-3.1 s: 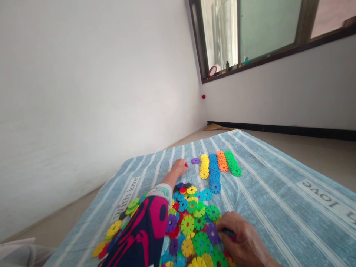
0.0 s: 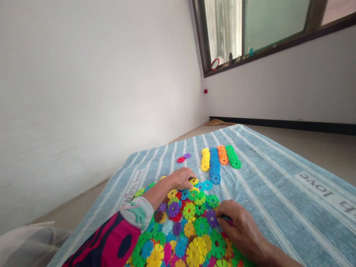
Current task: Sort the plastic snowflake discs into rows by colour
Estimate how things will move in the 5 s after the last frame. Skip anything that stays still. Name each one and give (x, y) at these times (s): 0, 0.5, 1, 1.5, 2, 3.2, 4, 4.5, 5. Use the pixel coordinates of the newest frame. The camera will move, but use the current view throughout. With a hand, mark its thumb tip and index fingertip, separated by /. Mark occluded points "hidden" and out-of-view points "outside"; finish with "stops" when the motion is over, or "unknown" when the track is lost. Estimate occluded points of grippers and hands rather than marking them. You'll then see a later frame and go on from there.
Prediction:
yellow snowflake disc: (193, 181) (192, 182) (190, 178) (191, 180) (207, 165) (207, 170) stops
left hand: (191, 188)/(194, 186) (189, 188)/(194, 185) (189, 183)/(195, 177) (190, 181)/(195, 180) (205, 167)/(211, 163) (199, 259)/(202, 261) (193, 266)/(197, 248) (191, 265)/(196, 246) (200, 266)/(203, 252)
right hand: (222, 219)/(216, 222) (221, 219)/(216, 223) (223, 219)/(217, 222) (222, 218)/(217, 222) (223, 219)/(218, 222) (224, 218)/(220, 220) (218, 234)/(215, 229) (209, 258)/(206, 249) (217, 235)/(218, 236)

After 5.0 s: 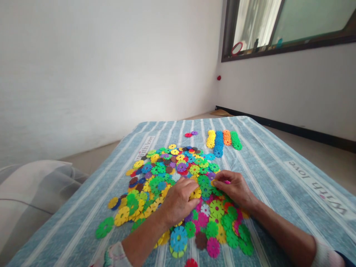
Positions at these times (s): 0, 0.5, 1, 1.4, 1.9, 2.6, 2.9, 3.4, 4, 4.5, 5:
small golden yellow disc: hidden (220, 177) (231, 173) (244, 193) hidden hidden hidden hidden hidden hidden hidden
small golden yellow disc: (245, 214) (245, 214) (245, 214) (245, 214) (245, 211) (242, 201) (236, 194) (231, 193) (228, 190) (222, 188) (213, 189)
small golden yellow disc: hidden hidden hidden hidden hidden hidden hidden (197, 184) (194, 183) (194, 179) (209, 188)
left hand: (198, 200)/(201, 193) (193, 194)/(193, 188) (194, 181)/(193, 179) (191, 177)/(193, 181) (194, 179)/(196, 184) (191, 177)/(194, 182) (192, 179)/(196, 183) (196, 184)/(194, 186) (194, 185)/(190, 187) (196, 180)/(193, 179) (207, 189)/(213, 186)
right hand: (214, 183)/(215, 184) (219, 175)/(221, 177) (228, 171)/(229, 172) (241, 192)/(241, 192) (250, 216)/(245, 208) (246, 207)/(248, 202) (238, 197)/(242, 196) (230, 195)/(235, 194) (228, 192)/(234, 192) (220, 189)/(228, 189) (212, 189)/(217, 189)

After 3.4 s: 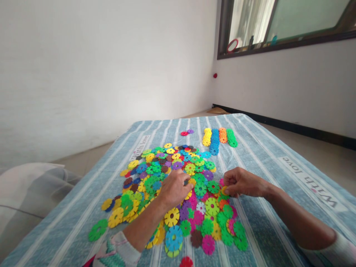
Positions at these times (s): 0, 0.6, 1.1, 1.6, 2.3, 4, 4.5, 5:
small golden yellow disc: (225, 191) (223, 188) (216, 186) (207, 187) (206, 185) (199, 129) stops
small golden yellow disc: (192, 182) (189, 182) (189, 178) (204, 186) (205, 185) (199, 129) stops
left hand: (191, 183)/(190, 185) (189, 184)/(185, 186) (190, 179)/(187, 178) (201, 188)/(208, 185) (204, 190)/(211, 191) (201, 127)/(199, 126) stops
right hand: (225, 193)/(230, 191) (223, 190)/(228, 189) (214, 187)/(223, 187) (206, 188)/(212, 187) (204, 187)/(208, 189) (220, 164)/(220, 171) stops

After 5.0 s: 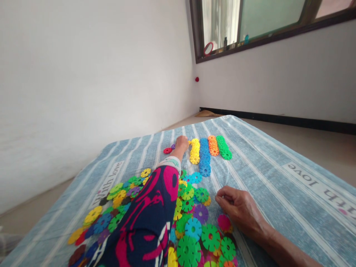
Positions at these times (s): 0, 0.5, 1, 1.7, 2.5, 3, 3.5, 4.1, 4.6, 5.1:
large yellow snowflake disc: (169, 266) (169, 266) (169, 266) (169, 266) (169, 266) (169, 266) outside (190, 164) (195, 159) (194, 160)
left hand: (190, 141)/(188, 139) (191, 143)/(189, 141) (191, 144)/(189, 141) (172, 168)/(173, 169) (168, 238)/(168, 243) outside outside (191, 164)/(189, 163) (197, 159)/(195, 155) (195, 162)/(192, 157)

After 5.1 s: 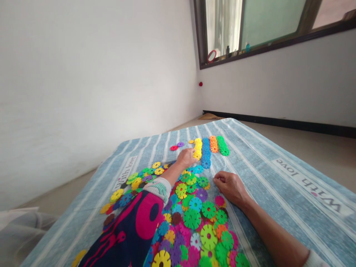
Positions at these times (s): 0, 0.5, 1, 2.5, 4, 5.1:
small golden yellow disc: outside outside outside outside hidden (208, 235)
left hand: (198, 157)/(195, 153) (197, 160)/(196, 151) (184, 181)/(184, 183) outside (203, 242)/(206, 252) (208, 243)/(210, 242)
right hand: (216, 179)/(215, 185) (216, 179)/(215, 184) (217, 181)/(216, 185) (219, 182)/(218, 186) outside (212, 235)/(213, 237)

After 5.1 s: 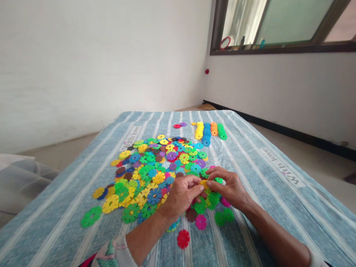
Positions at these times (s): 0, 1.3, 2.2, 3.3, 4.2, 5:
small golden yellow disc: (204, 185) (204, 185) (205, 185) (190, 130) (193, 123) (193, 123)
left hand: (205, 186)/(206, 187) (203, 186)/(204, 187) (206, 187)/(207, 187) (191, 130)/(191, 130) (195, 123)/(194, 122) (194, 125)/(192, 123)
right hand: (209, 182)/(208, 184) (213, 189)/(211, 190) (211, 183)/(209, 188) (221, 167)/(220, 175) stops

